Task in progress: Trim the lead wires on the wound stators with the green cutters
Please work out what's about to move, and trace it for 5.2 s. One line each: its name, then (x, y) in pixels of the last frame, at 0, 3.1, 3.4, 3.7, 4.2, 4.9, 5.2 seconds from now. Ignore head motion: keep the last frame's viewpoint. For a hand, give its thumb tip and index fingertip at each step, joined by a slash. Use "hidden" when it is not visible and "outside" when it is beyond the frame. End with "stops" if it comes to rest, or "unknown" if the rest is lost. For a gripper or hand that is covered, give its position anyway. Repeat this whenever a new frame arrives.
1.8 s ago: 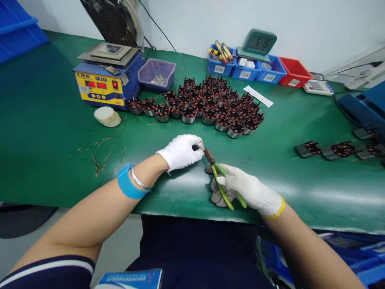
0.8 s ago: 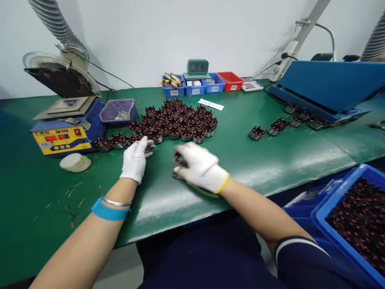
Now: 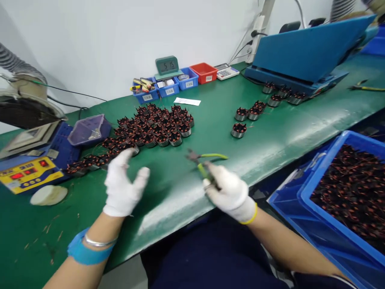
green-handled cutters: (205, 163) hidden (246, 127) stops
copper-wound stator: (93, 163) (84, 190) (144, 196) (153, 192) (160, 186) (157, 183) (158, 182)
left hand: (153, 171)/(139, 150) (89, 197)/(86, 191) (143, 207)/(145, 202) (162, 204)/(140, 169) (163, 194)/(161, 170) (168, 184)/(151, 168) (168, 185)/(149, 163)

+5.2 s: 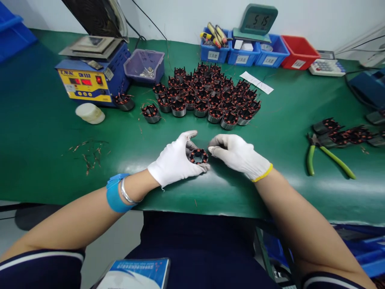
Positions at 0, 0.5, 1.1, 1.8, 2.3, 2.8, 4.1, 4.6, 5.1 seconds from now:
left hand: (209, 167)/(196, 133) (205, 169)/(192, 124) (195, 168)/(193, 126) (205, 166)/(199, 150) (202, 161)/(199, 155) (200, 160)/(198, 156) (197, 160)/(198, 157) (199, 164)/(200, 162) (198, 164)/(200, 161)
right hand: (211, 148)/(210, 149) (200, 144)/(201, 146) (199, 168)/(195, 143) (213, 163)/(209, 164) (210, 149)/(211, 150) (208, 158)/(200, 154) (206, 158)/(204, 162) (209, 160)/(208, 157) (201, 157)/(209, 162)

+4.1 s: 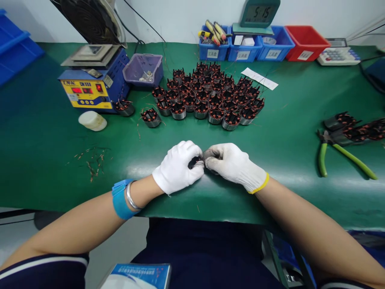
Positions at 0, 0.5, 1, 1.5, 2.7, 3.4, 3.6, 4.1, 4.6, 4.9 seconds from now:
copper-wound stator: (196, 162) (198, 164) (197, 164) (196, 166) (200, 160) (196, 167) (196, 167) (193, 168) (189, 172) (189, 162)
left hand: (198, 164)/(199, 160) (200, 168)/(202, 166) (200, 168)/(202, 165) (200, 172)/(203, 161) (181, 146)/(183, 157) (179, 147)/(179, 161) (197, 150)/(204, 175) (204, 174)/(207, 163) (200, 160)/(203, 149) (200, 165)/(202, 149)
right hand: (207, 161)/(206, 165) (210, 164)/(209, 160) (202, 161)/(210, 165) (202, 167)/(206, 173) (212, 158)/(215, 162) (208, 163)/(212, 168) (207, 163)/(214, 168) (203, 168)/(210, 175) (204, 167)/(201, 155) (206, 162)/(197, 156)

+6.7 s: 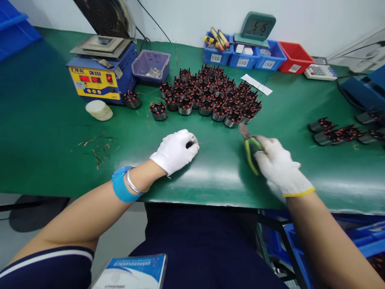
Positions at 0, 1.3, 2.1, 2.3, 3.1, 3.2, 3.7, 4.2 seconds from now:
green-handled cutters: (251, 145) (238, 166) (221, 167) (217, 163) (219, 171) (217, 170) stops
copper-wound stator: (190, 144) (193, 147) (192, 148) (192, 150) (193, 148) (193, 148) (193, 148) (182, 152)
left hand: (196, 145)/(195, 147) (195, 146)/(193, 146) (196, 146)/(192, 146) (195, 146)/(193, 146) (195, 146)/(194, 147) (195, 147)/(193, 148) (195, 147)/(192, 148) (191, 164)/(184, 141)
right hand: (256, 151)/(254, 136) (251, 177)/(236, 159) (234, 174)/(224, 161) (229, 175)/(215, 158) (210, 170)/(198, 159) (209, 169)/(199, 160) (208, 169)/(198, 158) (205, 170)/(196, 162)

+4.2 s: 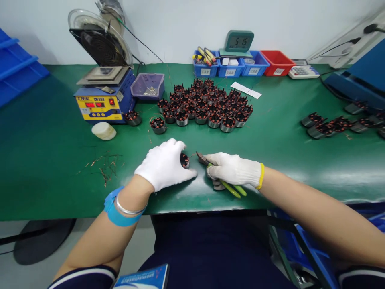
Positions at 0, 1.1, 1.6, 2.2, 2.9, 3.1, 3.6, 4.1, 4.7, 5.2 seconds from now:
copper-wound stator: (183, 161) (198, 143) (292, 134) (306, 136) stops
copper-wound stator: (158, 125) (158, 125) (157, 126) (151, 121) (155, 119) (154, 119) (156, 120) (153, 116) (152, 116) (148, 114)
left hand: (193, 171)/(184, 150) (152, 128)/(143, 117) (164, 131)/(158, 125) (159, 126)/(152, 124) (162, 126)/(155, 120) (162, 126)/(155, 121) (162, 127)/(156, 122) (162, 125)/(154, 120) (162, 124)/(153, 119) (159, 120)/(150, 116)
right hand: (207, 175)/(198, 168) (198, 154)/(195, 140) (276, 137)/(291, 129) (199, 131)/(192, 124) (205, 131)/(202, 122) (203, 136)/(199, 130) (200, 139)/(193, 133) (197, 136)/(189, 125) (204, 157)/(200, 147) (186, 140)/(180, 133)

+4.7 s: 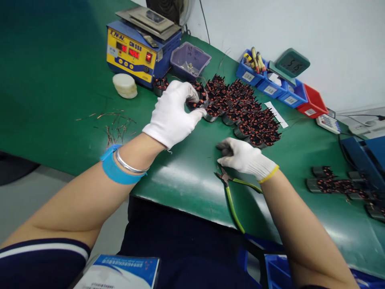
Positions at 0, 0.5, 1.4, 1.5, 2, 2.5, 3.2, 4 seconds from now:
green-handled cutters: (232, 187) (232, 187) (232, 187) (232, 187) (232, 187) (222, 196) (284, 180) (284, 180)
copper-wound stator: (198, 98) (194, 94) (196, 93) (195, 94) (193, 84) (206, 117) (220, 164) (221, 166)
left hand: (202, 111)/(196, 102) (200, 106)/(194, 97) (201, 105)/(192, 96) (201, 106)/(192, 96) (202, 99)/(190, 89) (207, 131)/(202, 123) (230, 180)/(223, 142) (220, 177)/(228, 141)
right hand: (219, 162)/(217, 151) (210, 138)/(205, 127) (209, 164)/(209, 171) (189, 167)/(183, 167) (188, 165)/(203, 134) (201, 190)/(211, 154) (227, 166)/(227, 173) (233, 175)/(229, 176)

